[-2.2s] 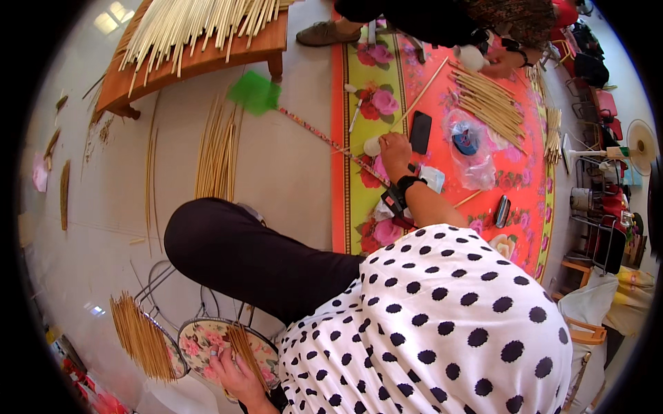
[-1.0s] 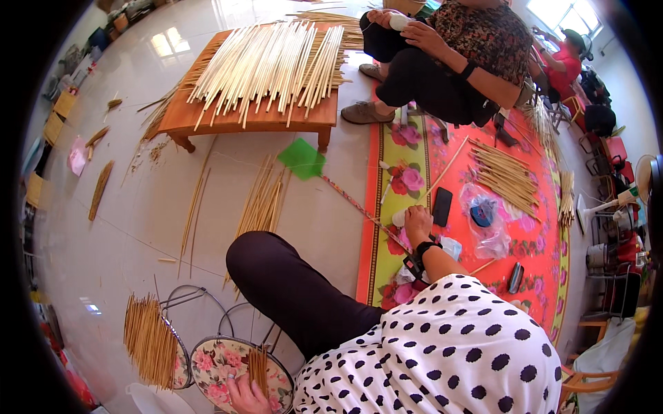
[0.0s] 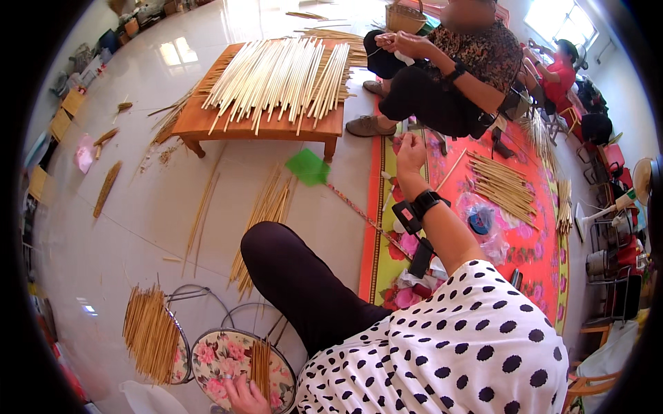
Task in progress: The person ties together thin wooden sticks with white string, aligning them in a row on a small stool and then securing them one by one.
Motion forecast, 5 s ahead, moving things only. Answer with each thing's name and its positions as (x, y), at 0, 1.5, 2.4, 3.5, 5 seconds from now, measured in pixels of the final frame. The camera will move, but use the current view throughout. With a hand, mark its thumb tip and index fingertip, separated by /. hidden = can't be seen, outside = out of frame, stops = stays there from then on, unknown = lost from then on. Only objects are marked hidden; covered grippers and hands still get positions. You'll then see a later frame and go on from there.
white string: hidden hidden hidden (236, 413) (225, 359)
left hand: (251, 381)/(246, 373) (252, 387)/(245, 379) (246, 404)/(240, 403) outside/(233, 412) (225, 384)/(229, 383)
right hand: (406, 131)/(403, 134) (422, 129)/(426, 127) (239, 391)/(236, 390) (222, 396)/(224, 400) (203, 333)/(204, 336)

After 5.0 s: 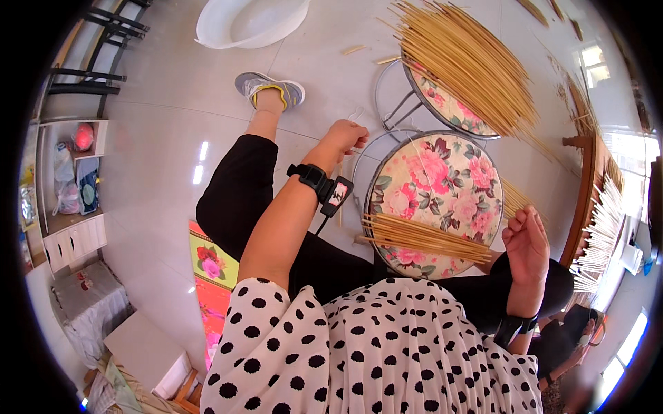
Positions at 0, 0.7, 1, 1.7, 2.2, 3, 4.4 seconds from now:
white string: (412, 147) (419, 158) (411, 149) (586, 241) (536, 259) (459, 124) (513, 229)
left hand: (367, 132)/(367, 137) (392, 120)/(394, 129) (363, 90)/(368, 97) (574, 259)/(579, 245) (555, 230)/(554, 227) (214, 37)/(238, 26) (526, 252)/(531, 240)
right hand: (532, 213)/(527, 209) (534, 203)/(529, 199) (533, 209)/(528, 205) (545, 297)/(545, 294) (527, 290)/(524, 283) (539, 185)/(533, 177) (506, 270)/(504, 263)

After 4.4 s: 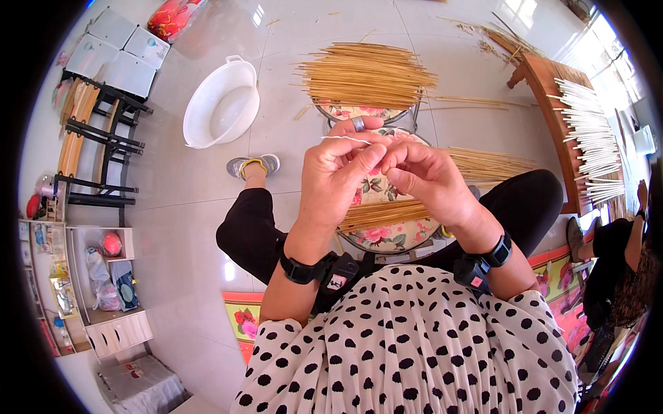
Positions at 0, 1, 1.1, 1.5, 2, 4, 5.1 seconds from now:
white string: (357, 141) (395, 175) (395, 171) (409, 170) stops
left hand: (381, 148)/(387, 140) (385, 154)/(385, 149) (385, 153)/(385, 151) (407, 162)/(408, 158) (406, 163)/(407, 165) (406, 168)/(405, 164) (401, 168)/(400, 165)
right hand: (389, 173)/(384, 169) (411, 169)/(407, 165) (412, 170)/(408, 167) (411, 178)/(403, 177) (411, 171)/(413, 162) (404, 176)/(406, 170) (401, 178)/(406, 172)

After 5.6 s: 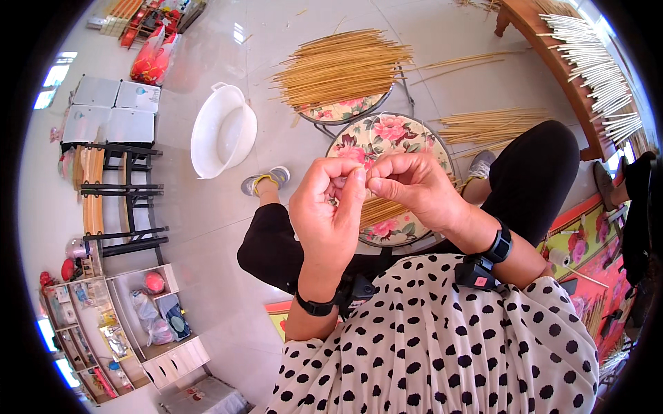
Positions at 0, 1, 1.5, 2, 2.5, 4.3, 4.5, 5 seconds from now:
white string: (368, 176) (386, 164) (380, 165) (382, 166) (389, 188) (387, 164) stops
left hand: (356, 170)/(355, 168) (382, 170)/(377, 167) (378, 173)/(371, 173) (374, 170)/(370, 169) (380, 169)/(383, 174) (386, 168)/(377, 170) stops
right hand: (371, 183)/(364, 182) (388, 176)/(379, 176) (383, 181)/(377, 180) (378, 184)/(377, 180) (387, 170)/(389, 163) (389, 173)/(391, 168) stops

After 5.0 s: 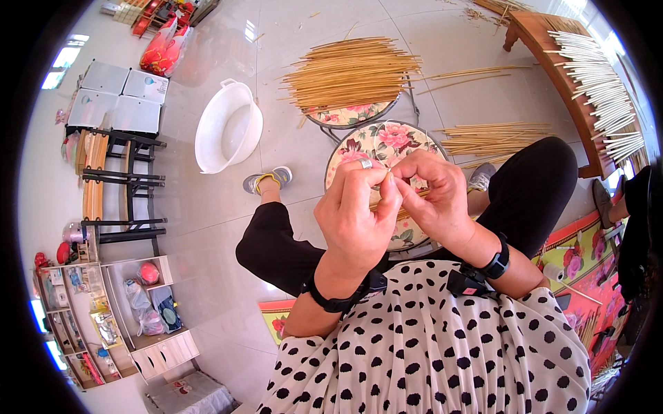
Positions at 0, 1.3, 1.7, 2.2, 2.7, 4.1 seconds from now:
white string: (391, 171) (392, 173) (390, 174) (383, 222) (400, 247) (388, 179)
left hand: (387, 175)/(380, 175) (389, 176)/(383, 174) (386, 177)/(381, 174) (373, 297)/(362, 311) (374, 394)/(376, 395) (386, 183)/(384, 184)
right hand: (391, 180)/(395, 176) (392, 183)/(398, 179) (391, 184)/(396, 180) (432, 162)/(434, 164) (443, 166)/(443, 163) (393, 177)/(395, 170)

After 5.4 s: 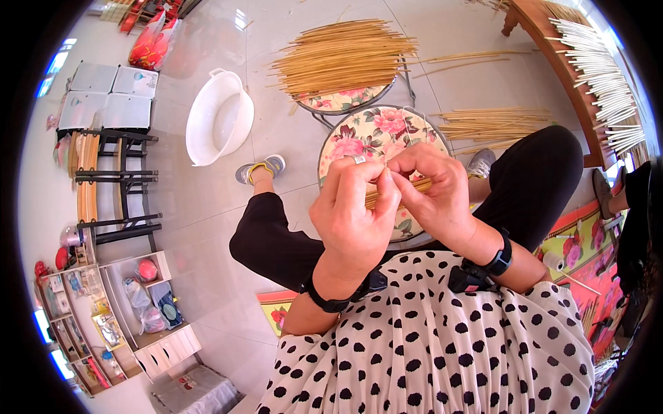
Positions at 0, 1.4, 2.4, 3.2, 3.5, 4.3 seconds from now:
white string: (385, 165) (387, 168) (385, 169) (385, 171) (385, 170) (364, 224)
left hand: (385, 172)/(378, 168) (384, 174)/(379, 172) (380, 176)/(376, 174) (381, 176)/(376, 177) (380, 174)/(376, 174) (378, 325)/(376, 316)
right hand: (390, 174)/(391, 168) (391, 177)/(390, 168) (389, 179)/(388, 170) (388, 178)/(389, 170) (388, 178)/(388, 171) (450, 103)/(451, 101)

